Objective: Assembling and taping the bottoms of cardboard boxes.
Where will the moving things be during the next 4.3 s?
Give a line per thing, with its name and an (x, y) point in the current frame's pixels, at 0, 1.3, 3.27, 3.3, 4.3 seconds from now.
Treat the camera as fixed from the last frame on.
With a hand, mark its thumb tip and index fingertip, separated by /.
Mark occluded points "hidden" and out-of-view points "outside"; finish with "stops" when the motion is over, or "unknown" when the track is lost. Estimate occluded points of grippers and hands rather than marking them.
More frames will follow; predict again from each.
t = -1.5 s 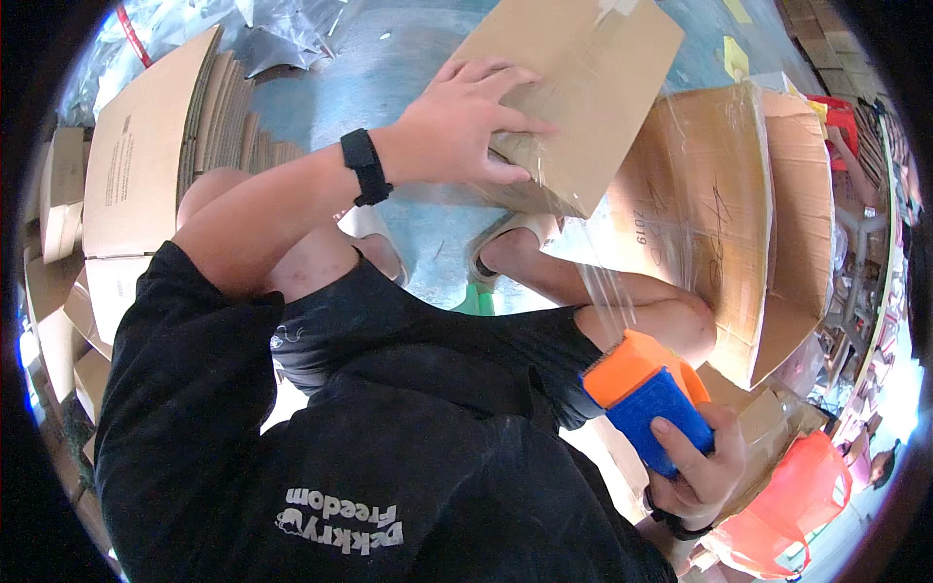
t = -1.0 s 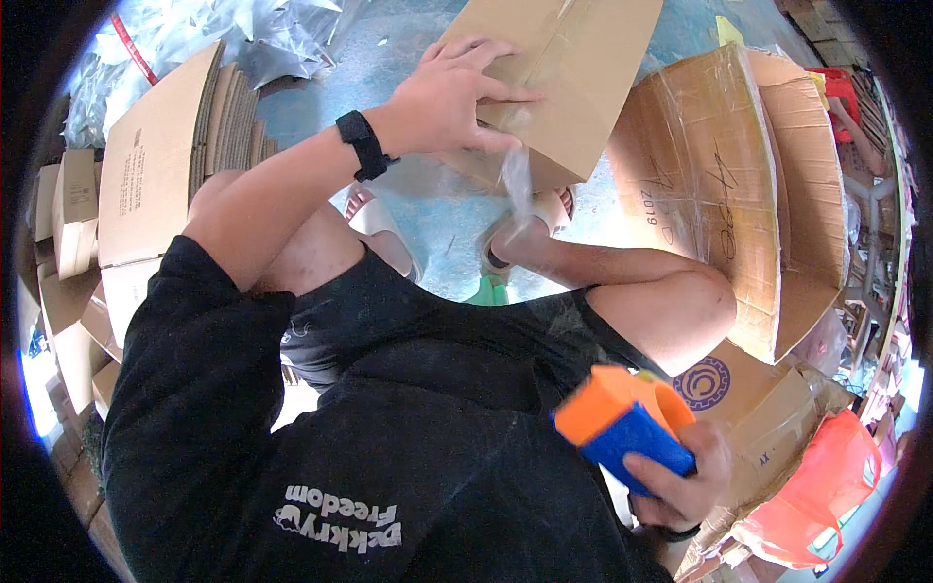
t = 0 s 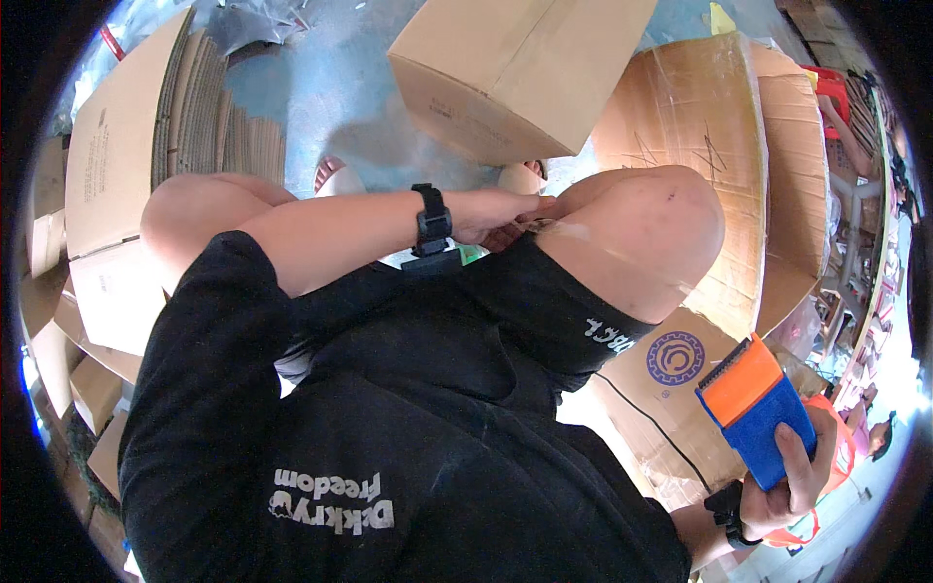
assembled brown cardboard box: (518, 70) (518, 70) (518, 70) (518, 70) outside
blue and orange tape dispenser: (755, 408) (807, 442) (632, 199) (630, 199) (416, 146)
left hand: (558, 198)/(552, 232) (571, 134)/(579, 194) (389, 39)/(377, 61) (390, 41)/(378, 61) (427, 9)/outside
right hand: (754, 453)/(786, 423) (814, 488)/(840, 472) (659, 244)/(653, 173) (657, 242)/(650, 170) (439, 152)/(446, 143)

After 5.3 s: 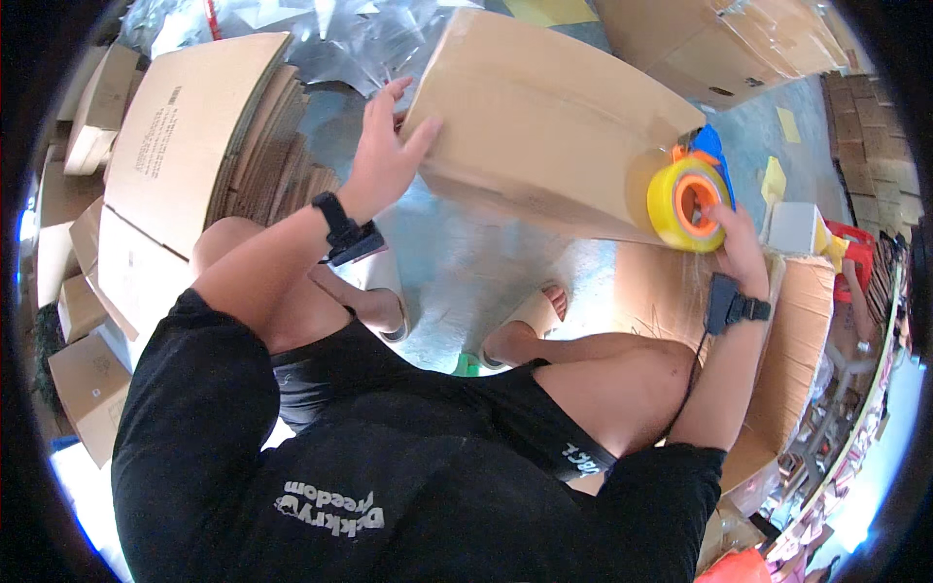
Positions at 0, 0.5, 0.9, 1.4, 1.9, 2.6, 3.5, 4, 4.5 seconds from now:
assembled brown cardboard box: (547, 128) (529, 181) (507, 122) stops
blue and orange tape dispenser: (694, 192) (483, 387) (535, 247) (555, 268) (535, 268) (538, 272) (534, 283) (526, 293) (530, 295)
left hand: (441, 123)/(421, 83) (453, 63)/(460, 47) (462, 98)/(459, 162) (453, 199)/(382, 365) (460, 207)/(386, 354) (464, 197)/(436, 336) (471, 195)/(491, 328) (472, 200)/(505, 319) (471, 202)/(510, 324)
right hand: (706, 207)/(698, 190) (519, 393)/(501, 354) (562, 292)/(564, 218) (569, 309)/(584, 254) (566, 297)/(544, 247) (577, 303)/(551, 254) (561, 310)/(531, 286) (563, 317)/(523, 305) (563, 323)/(530, 311)

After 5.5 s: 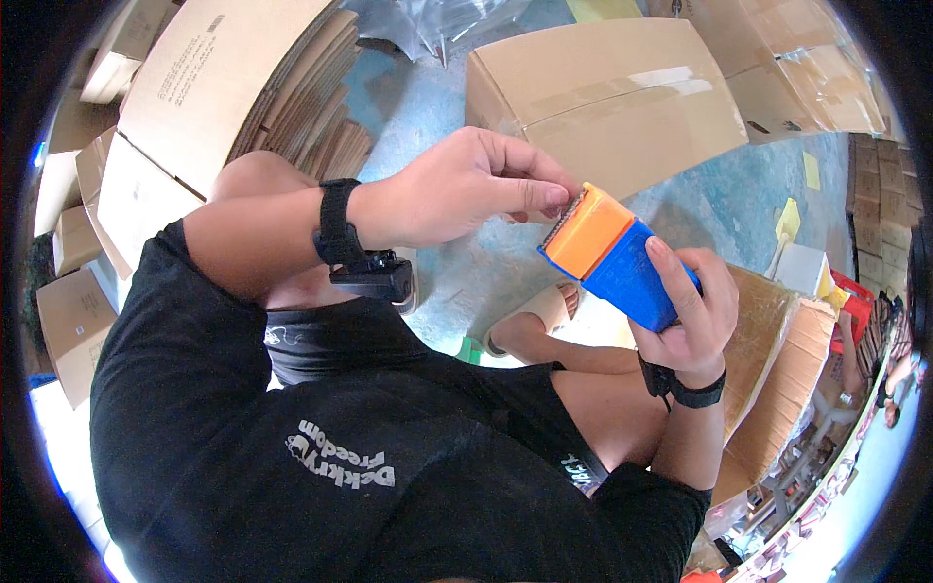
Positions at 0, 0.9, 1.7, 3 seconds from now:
assembled brown cardboard box: (601, 106) (601, 106) (601, 106) (568, 104)
blue and orange tape dispenser: (617, 258) (621, 312) (605, 298) (724, 122)
left hand: (560, 191)/(569, 200) outside/(442, 16) (473, 60)/(467, 60) outside/(421, 4)
right hand: (642, 299)/(647, 239) (628, 387)/(647, 282) (619, 321)/(611, 257) (749, 152)/(735, 133)

